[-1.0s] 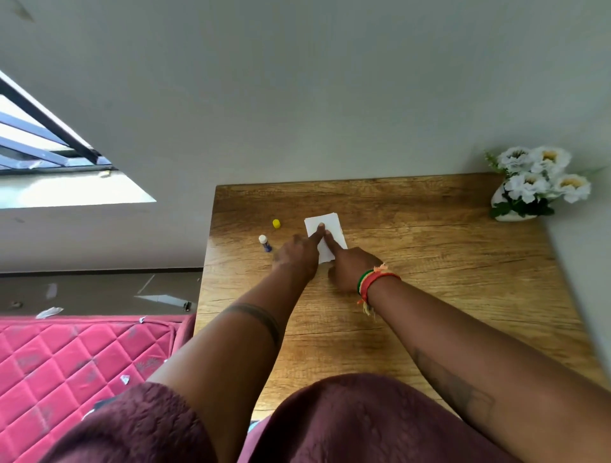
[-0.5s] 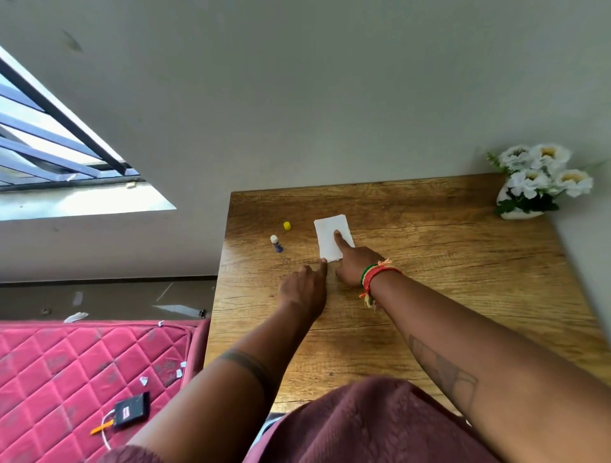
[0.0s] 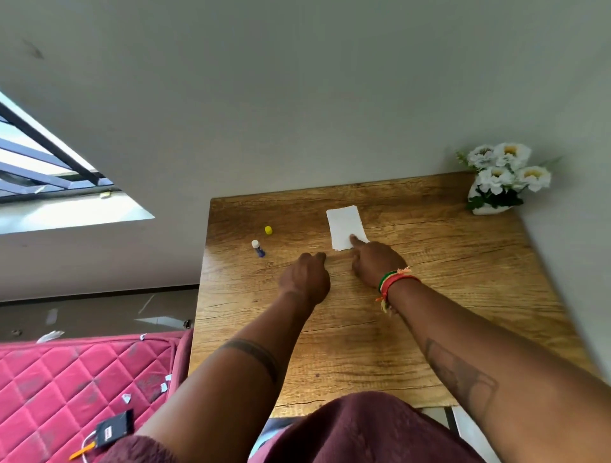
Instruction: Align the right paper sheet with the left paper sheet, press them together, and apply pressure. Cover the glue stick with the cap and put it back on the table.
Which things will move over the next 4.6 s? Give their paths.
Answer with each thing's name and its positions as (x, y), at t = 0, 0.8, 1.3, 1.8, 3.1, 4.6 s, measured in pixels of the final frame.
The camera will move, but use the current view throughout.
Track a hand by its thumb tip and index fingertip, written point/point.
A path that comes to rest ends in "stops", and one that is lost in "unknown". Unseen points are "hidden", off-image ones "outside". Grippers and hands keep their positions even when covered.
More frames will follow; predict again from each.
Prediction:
blue glue stick: (258, 248) (258, 248) (257, 228) (275, 228) (279, 244) (272, 242)
left hand: (320, 267)/(322, 254) (251, 255)/(246, 256) (258, 228)/(258, 228) (276, 229)/(278, 226) (279, 246)/(280, 241) (273, 240)/(273, 237)
right hand: (355, 254)/(352, 233) (266, 256)/(265, 243) (264, 240)/(262, 242) (275, 246)/(276, 248) (282, 258)/(284, 263) (274, 226)/(272, 225)

